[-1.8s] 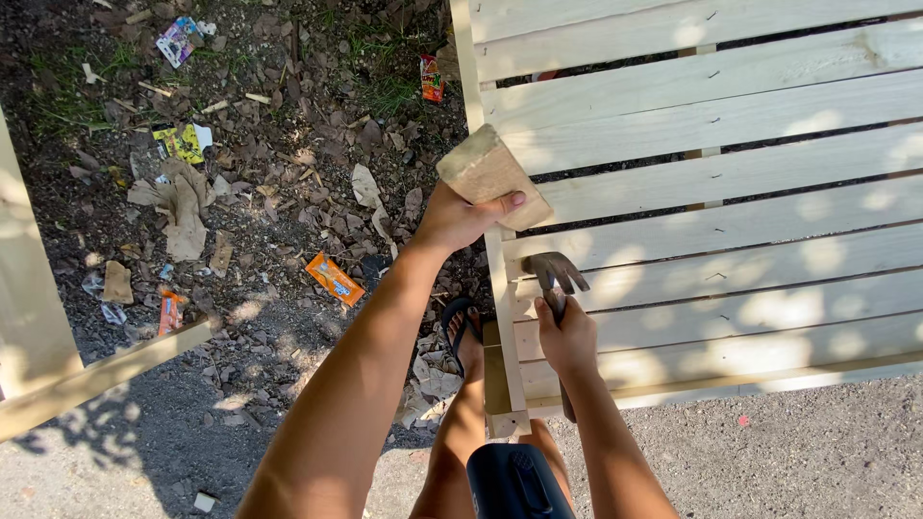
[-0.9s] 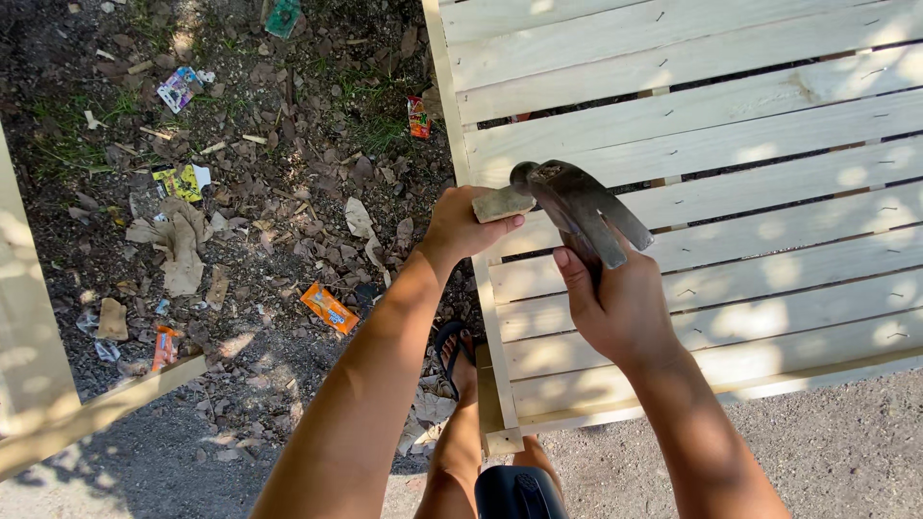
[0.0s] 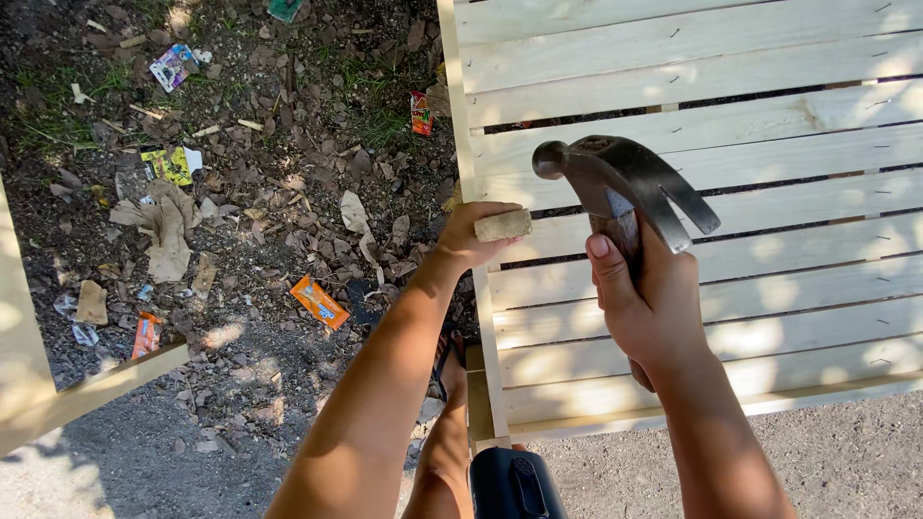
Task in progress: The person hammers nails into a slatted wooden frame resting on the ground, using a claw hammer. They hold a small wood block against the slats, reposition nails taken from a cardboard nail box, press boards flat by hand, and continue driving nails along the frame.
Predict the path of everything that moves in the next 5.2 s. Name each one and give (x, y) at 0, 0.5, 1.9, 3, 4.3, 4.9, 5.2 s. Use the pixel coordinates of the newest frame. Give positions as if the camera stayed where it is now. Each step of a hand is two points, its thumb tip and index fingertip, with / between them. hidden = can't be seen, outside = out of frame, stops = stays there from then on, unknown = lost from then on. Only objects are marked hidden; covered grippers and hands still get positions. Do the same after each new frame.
claw hammer with wooden handle: (623, 238) (601, 270) (656, 270) stops
small wedge-shaped wood block: (503, 226) (522, 226) (515, 155) stops
left hand: (526, 235)/(529, 208) (532, 239)/(530, 217) (544, 281)/(544, 256) (553, 243)/(543, 207) (516, 267)/(506, 226) (533, 259)/(521, 222) (532, 265)/(526, 225)
right hand: (595, 237)/(596, 235) (574, 260)/(587, 241) (534, 254)/(545, 213) (561, 218)/(561, 205) (528, 226)/(529, 209) (543, 226)/(544, 212) (639, 286)/(671, 263)

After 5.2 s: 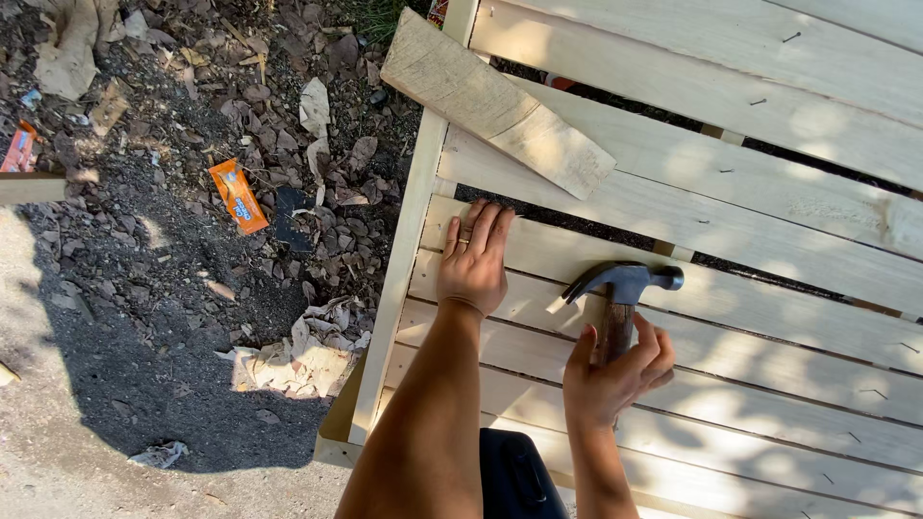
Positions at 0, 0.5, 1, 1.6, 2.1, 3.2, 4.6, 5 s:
claw hammer with wooden handle: (617, 329) (553, 297) (513, 287) (503, 288) (497, 264) (519, 283) (527, 261) (585, 302)
left hand: (494, 257)/(505, 211) (510, 259)/(514, 209) (528, 250)/(523, 198) (523, 244)/(523, 197) (515, 251)/(516, 218) (474, 289)/(469, 271) (484, 301)/(478, 262) (468, 315)/(464, 277)
right hand: (594, 329)/(639, 320) (557, 338)/(550, 344) (519, 317)/(513, 321) (510, 314)/(504, 293) (507, 290)/(506, 311) (513, 293)/(515, 287) (526, 277)/(548, 286) (562, 321)/(598, 328)

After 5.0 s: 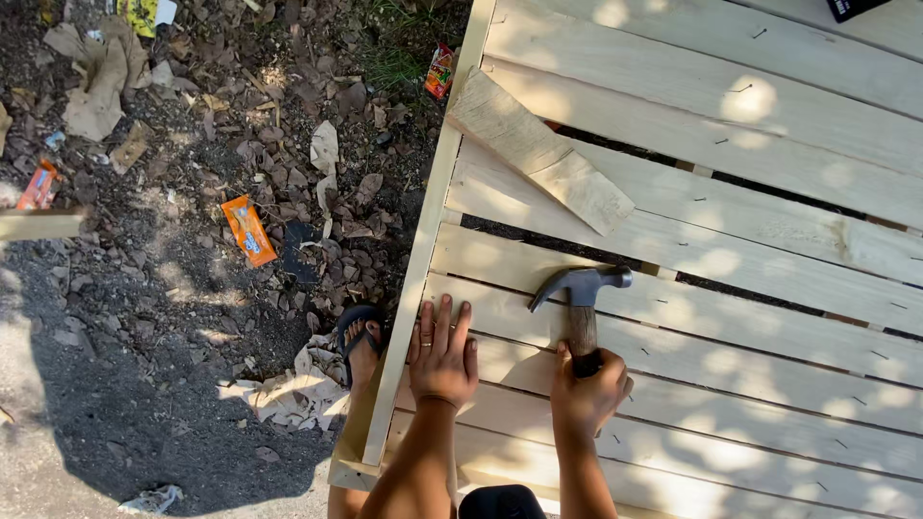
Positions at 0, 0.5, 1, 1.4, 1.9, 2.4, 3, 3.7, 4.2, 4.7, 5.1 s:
claw hammer with wooden handle: (583, 324) (587, 348) (587, 348) (587, 348) (587, 348) (569, 328) (474, 449) (595, 417) (602, 404) (660, 347) (649, 314)
small wedge-shaped wood block: (539, 151) (539, 151) (545, 145) (543, 62) (523, 190) (490, 233) (495, 218) (573, 180) (615, 179) (672, 206) (654, 209)
left hand: (469, 342)/(464, 304) (456, 299)/(466, 285) (507, 148)/(482, 137) (489, 152)/(486, 121) (464, 241)/(469, 206) (437, 269)/(457, 234) (452, 240)/(469, 207) (533, 203)/(523, 183) (549, 193)/(548, 171) (590, 211)/(598, 188) (596, 211)/(604, 194)
right hand: (560, 346)/(595, 351) (467, 263)/(500, 251) (467, 277)/(494, 263) (465, 277)/(491, 263) (480, 270)/(505, 259) (533, 363)/(557, 368) (440, 422)/(456, 402) (528, 423)/(513, 420) (538, 408)/(520, 412) (607, 375)/(571, 370) (603, 360)/(567, 373)

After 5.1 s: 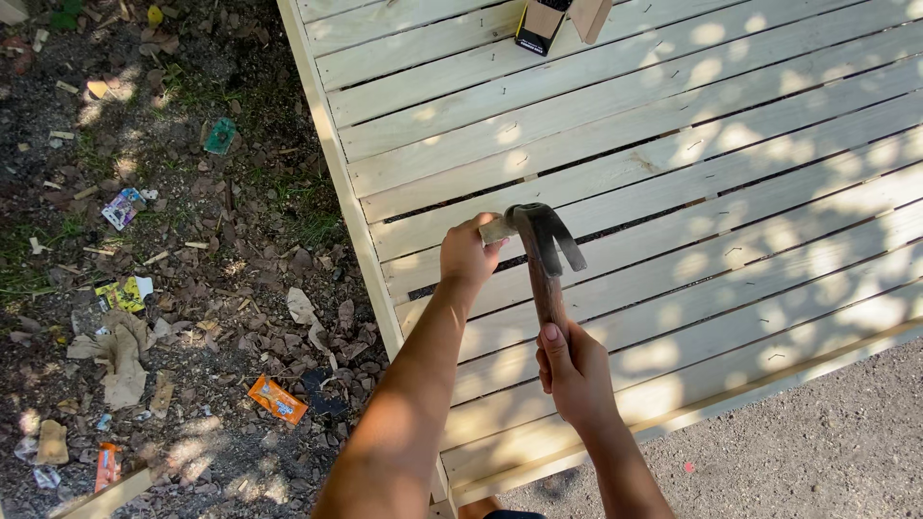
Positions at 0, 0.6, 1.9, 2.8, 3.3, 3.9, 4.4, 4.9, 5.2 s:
claw hammer with wooden handle: (547, 284) (565, 296) (555, 294) (608, 330) (608, 330) (608, 330) (608, 330) (626, 355) (622, 343)
left hand: (506, 231)/(503, 217) (503, 242)/(500, 224) (502, 240)/(501, 224) (459, 286)/(454, 260) (488, 277)/(472, 249) (489, 280)/(471, 259) (474, 284)/(460, 260) (467, 288)/(454, 266) (473, 282)/(460, 260)
right hand: (554, 330)/(545, 354) (554, 339)/(541, 360) (552, 335)/(540, 362) (512, 324)/(517, 299) (492, 276)/(489, 244) (494, 277)/(496, 251) (497, 288)/(486, 257) (607, 365)/(652, 365) (614, 366)/(638, 372)

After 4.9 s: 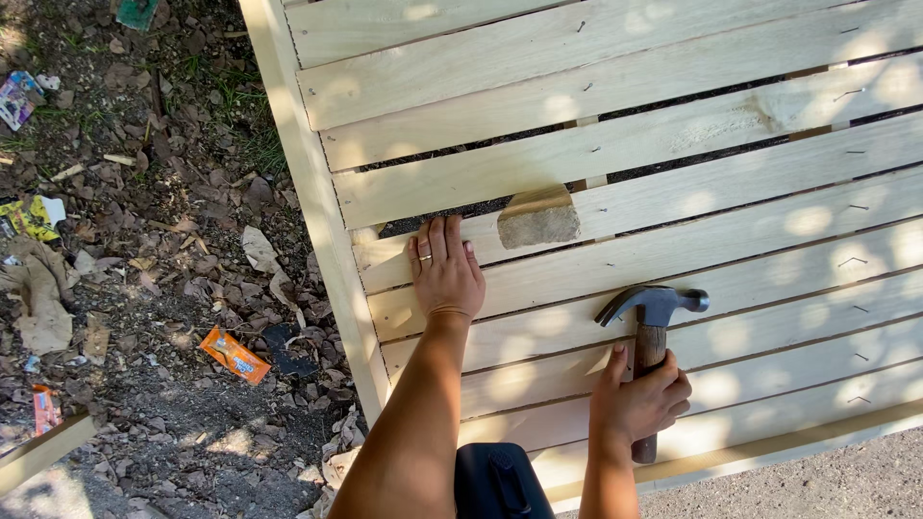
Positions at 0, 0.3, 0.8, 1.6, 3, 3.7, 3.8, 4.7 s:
claw hammer with wooden handle: (650, 353) (649, 339) (527, 311) (461, 272) (443, 257) (458, 258) (424, 290) (449, 246)
left hand: (467, 246)/(453, 216) (475, 240)/(462, 210) (493, 245)/(477, 213) (526, 224)/(507, 193) (535, 211)/(512, 172) (534, 216)/(514, 181) (526, 203)/(511, 168) (519, 203)/(508, 166)
right hand: (618, 348)/(671, 354) (626, 351)/(652, 360) (526, 334)/(530, 307) (498, 275)/(497, 254) (481, 253)/(475, 226) (501, 257)/(505, 235) (480, 274)/(476, 248) (487, 247)/(504, 218)

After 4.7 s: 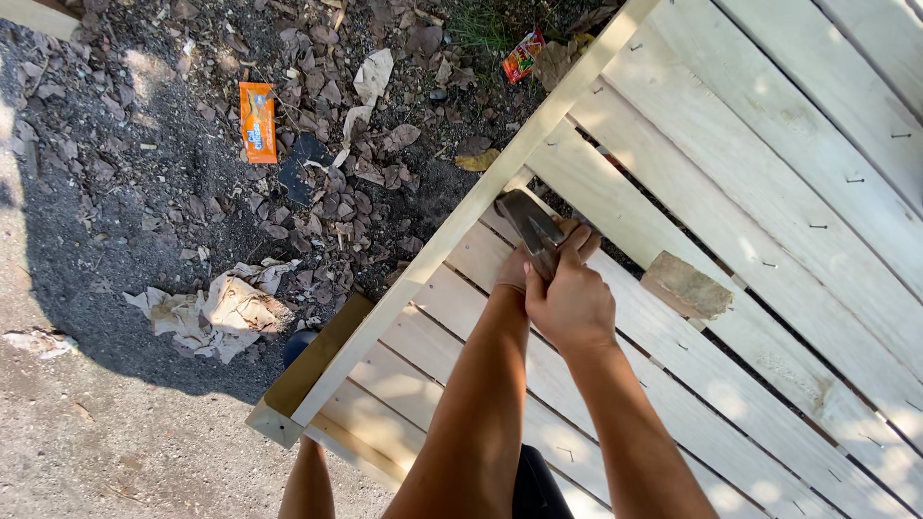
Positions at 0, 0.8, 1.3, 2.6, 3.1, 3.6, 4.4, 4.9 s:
claw hammer with wooden handle: (541, 248) (569, 326) (689, 328) (771, 362) (771, 362) (771, 362) (771, 362) (708, 355)
small wedge-shaped wood block: (687, 287) (687, 287) (687, 287) (797, 146) (804, 151) stops
left hand: (571, 266)/(593, 235) (549, 277)/(561, 233) (505, 265)/(536, 217) (546, 228)/(571, 190) (565, 244)/(574, 204) (557, 240)/(563, 203) (520, 229)/(528, 193) (520, 225)/(531, 192)
right hand: (533, 273)/(566, 267) (543, 343)/(546, 333) (669, 335)/(701, 340) (730, 189)/(766, 156) (589, 244)/(606, 233) (579, 238)/(593, 232) (555, 232)/(575, 219) (656, 347)/(690, 368)

